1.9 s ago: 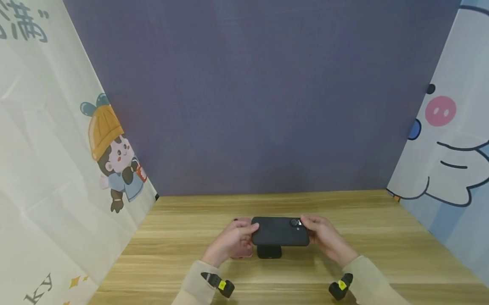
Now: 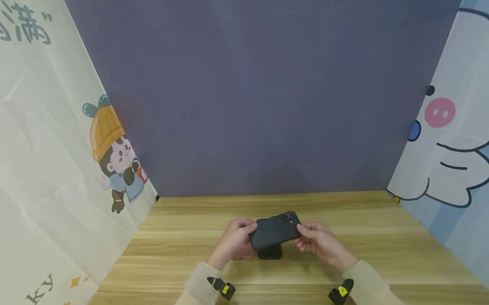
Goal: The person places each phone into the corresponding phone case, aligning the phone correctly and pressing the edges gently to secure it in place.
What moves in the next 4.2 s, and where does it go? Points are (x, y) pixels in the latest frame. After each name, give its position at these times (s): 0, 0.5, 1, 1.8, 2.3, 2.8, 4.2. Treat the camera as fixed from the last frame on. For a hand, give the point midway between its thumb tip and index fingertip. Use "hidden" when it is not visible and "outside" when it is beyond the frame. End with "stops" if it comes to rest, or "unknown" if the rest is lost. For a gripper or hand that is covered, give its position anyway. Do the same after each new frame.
phone in black case: (275, 230) (276, 238) (274, 244) (266, 245) (249, 240) (242, 240) hidden
left hand: (259, 229) (273, 236) (279, 248) (272, 245) (254, 235) (247, 237) unknown
right hand: (298, 233) (297, 235) (294, 236) (289, 238) (294, 239) (294, 239) unknown

